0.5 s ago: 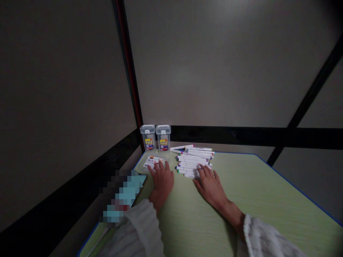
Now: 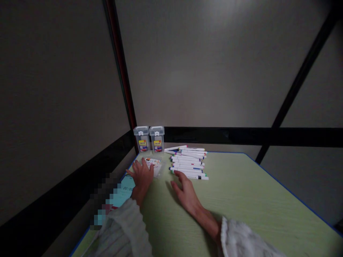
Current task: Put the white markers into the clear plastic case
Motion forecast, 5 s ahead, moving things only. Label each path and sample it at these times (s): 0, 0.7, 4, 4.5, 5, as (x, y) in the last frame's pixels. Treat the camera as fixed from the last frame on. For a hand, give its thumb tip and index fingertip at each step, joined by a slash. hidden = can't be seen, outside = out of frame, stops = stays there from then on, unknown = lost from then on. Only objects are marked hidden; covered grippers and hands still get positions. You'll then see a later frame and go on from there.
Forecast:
clear plastic hinged marker case: (152, 166) (151, 167) (183, 190) (180, 189) (192, 189)
right hand: (173, 182)/(173, 171) (163, 183)/(164, 174) (197, 192)/(189, 177) (195, 189)/(193, 186) (204, 178)/(201, 177)

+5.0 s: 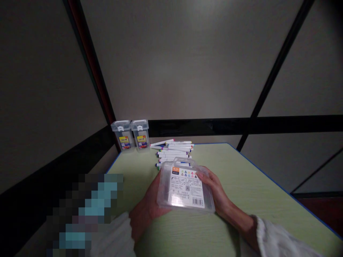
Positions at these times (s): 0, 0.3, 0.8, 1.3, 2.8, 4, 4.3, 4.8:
clear plastic hinged marker case: (185, 187) (186, 189) (188, 197) (189, 201) (186, 196) stops
left hand: (171, 167)/(185, 174) (166, 164)/(178, 167) (175, 175)/(171, 173) (178, 179)/(174, 176) (168, 173)/(169, 181) (168, 173)/(169, 181) (168, 172)/(168, 181) (167, 171)/(164, 181)
right hand: (198, 174)/(194, 172) (197, 175)/(195, 173) (201, 171)/(203, 183) (200, 170)/(204, 185) (193, 179)/(194, 177) stops

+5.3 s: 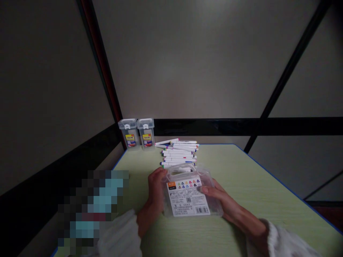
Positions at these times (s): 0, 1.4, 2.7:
clear plastic hinged marker case: (189, 193) (185, 187) (188, 175)
left hand: (167, 171)/(164, 178) (185, 179)/(178, 165) (168, 166)/(173, 159)
right hand: (201, 188)/(191, 180) (191, 229)/(184, 187) (219, 163)/(209, 158)

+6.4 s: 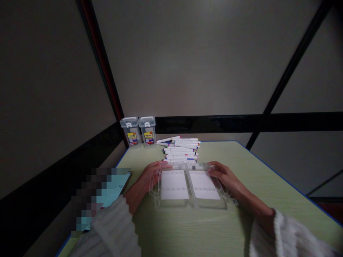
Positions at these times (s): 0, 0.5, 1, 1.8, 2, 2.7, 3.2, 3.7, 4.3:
clear plastic hinged marker case: (189, 186) (190, 189) (190, 190) (190, 193) (191, 193) (191, 193) (191, 193) (192, 193) (198, 193)
right hand: (207, 171)/(207, 167) (207, 173)/(205, 169) (209, 175)/(205, 169) (211, 177)/(205, 171) (211, 177)/(203, 169) (212, 176)/(204, 170) (211, 176)/(203, 168) (208, 175)/(202, 169) (215, 174)/(205, 167)

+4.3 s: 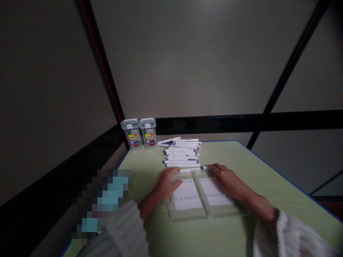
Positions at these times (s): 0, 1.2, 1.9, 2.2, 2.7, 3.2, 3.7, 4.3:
white marker with black band: (193, 169) (193, 166) (195, 170) (196, 177) (195, 190) (195, 195) (195, 203) (188, 190)
left hand: (179, 182)/(180, 169) (180, 181)/(179, 169) (180, 175)/(183, 174) (187, 183)/(188, 182) (197, 195)/(192, 190) (200, 197)/(191, 191) (203, 198)/(193, 192) (193, 184)/(186, 166)
right hand: (217, 174)/(206, 167) (211, 166)/(206, 161) (210, 164)/(206, 163) (208, 165)/(204, 165) (204, 172)/(200, 169) (203, 176)/(198, 172) (198, 180)/(198, 180) (195, 218)/(189, 213)

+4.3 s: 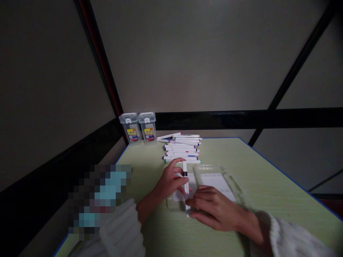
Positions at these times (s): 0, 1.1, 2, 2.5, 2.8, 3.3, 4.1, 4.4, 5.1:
white marker with black band: (186, 187) (180, 186) (175, 190) (173, 190) stops
left hand: (191, 180)/(186, 162) (177, 169)/(178, 163) (174, 171)/(178, 165) (176, 171)/(175, 168) (175, 171)/(175, 168) (174, 170)/(176, 167) stops
right hand: (192, 215)/(187, 210) (186, 214)/(183, 214) (187, 226)/(176, 209) (187, 220)/(175, 207) stops

